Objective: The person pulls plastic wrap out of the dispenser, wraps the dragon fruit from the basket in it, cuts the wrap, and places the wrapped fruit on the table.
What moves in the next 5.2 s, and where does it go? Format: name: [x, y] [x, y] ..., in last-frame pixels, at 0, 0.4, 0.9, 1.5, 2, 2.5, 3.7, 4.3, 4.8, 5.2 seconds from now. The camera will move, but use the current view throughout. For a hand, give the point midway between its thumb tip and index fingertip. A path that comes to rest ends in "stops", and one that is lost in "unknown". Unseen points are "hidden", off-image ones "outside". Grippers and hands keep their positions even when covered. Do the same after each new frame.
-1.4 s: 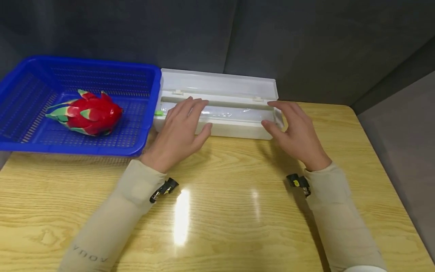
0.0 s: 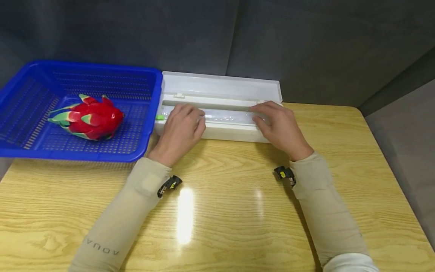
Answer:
left hand: [210, 117] [209, 117] [210, 116] [210, 116] [208, 116] [207, 113] [203, 112] stops
right hand: [258, 114] [257, 114] [257, 114] [260, 116] [257, 115] [260, 113] [261, 114] [262, 112] [265, 112] [269, 110]

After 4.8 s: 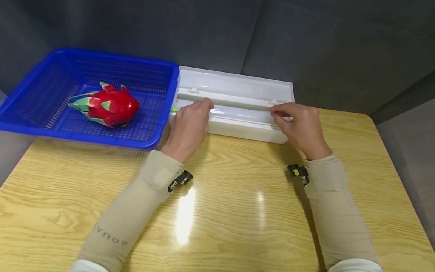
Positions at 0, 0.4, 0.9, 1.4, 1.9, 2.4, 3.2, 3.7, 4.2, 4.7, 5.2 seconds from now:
clear plastic wrap: [235, 113] [236, 113] [235, 113] [235, 112] [235, 113] [235, 114] [234, 118] [232, 121] stops
left hand: [216, 109] [215, 109] [215, 112] [207, 106] [204, 107] [205, 113] [205, 127] [205, 130] [205, 132] stops
right hand: [277, 113] [281, 111] [281, 111] [284, 114] [284, 115] [283, 118] [282, 130] [281, 134] stops

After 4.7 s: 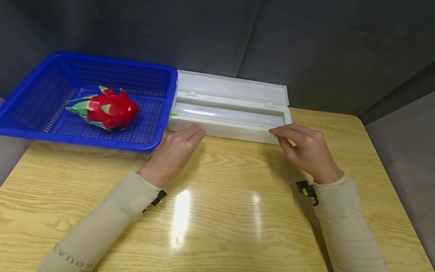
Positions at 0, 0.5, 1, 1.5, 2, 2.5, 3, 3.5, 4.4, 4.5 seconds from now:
clear plastic wrap: [230, 124] [230, 125] [230, 126] [230, 128] [229, 129] [229, 130] [228, 132] stops
left hand: [205, 135] [204, 136] [204, 138] [203, 139] [202, 140] [202, 142] [202, 145] [201, 148] stops
right hand: [279, 135] [280, 134] [279, 135] [278, 139] [277, 143] [275, 148] [275, 153] [275, 155] [280, 155] [281, 154]

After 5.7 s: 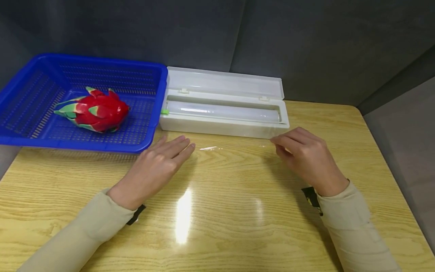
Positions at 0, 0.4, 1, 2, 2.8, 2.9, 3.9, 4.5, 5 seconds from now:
clear plastic wrap: [222, 132] [223, 133] [223, 133] [223, 134] [222, 135] [222, 136] [222, 139] [222, 140] [221, 142]
right hand: [281, 145] [286, 146] [293, 145] [286, 155] [280, 157] [280, 158] [280, 161] stops

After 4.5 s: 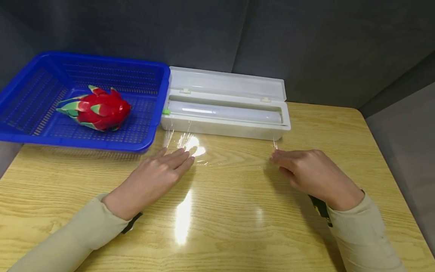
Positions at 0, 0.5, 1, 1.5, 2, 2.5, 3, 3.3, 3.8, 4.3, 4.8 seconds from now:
clear plastic wrap: [223, 141] [222, 142] [222, 144] [223, 145] [222, 147] [222, 148] [222, 150] [222, 150] [222, 151] [221, 153] [220, 155]
left hand: [192, 161] [191, 163] [191, 166] [190, 168] [190, 171] [191, 174] [190, 176] [190, 177] [189, 178] [189, 180] [188, 183]
right hand: [281, 163] [282, 165] [283, 168] [284, 172] [282, 174] [280, 175] [280, 178] [282, 180] [286, 182] [284, 183] [280, 186]

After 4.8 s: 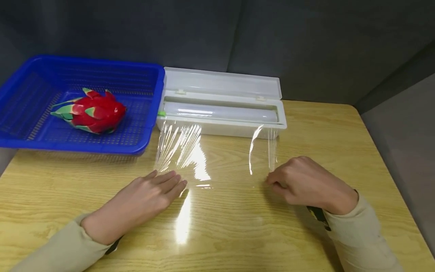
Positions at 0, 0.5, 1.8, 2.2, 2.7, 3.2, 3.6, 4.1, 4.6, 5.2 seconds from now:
clear plastic wrap: [217, 155] [217, 156] [218, 158] [217, 159] [217, 160] [217, 162] [217, 163] [217, 164] stops
left hand: [185, 184] [184, 186] [184, 193] [184, 195] [184, 199] [183, 201] [183, 202] [183, 204] [181, 206] [181, 209]
right hand: [277, 185] [274, 187] [275, 193] [276, 195] [275, 198] [277, 200] [272, 200] [276, 204] [275, 204] [270, 205]

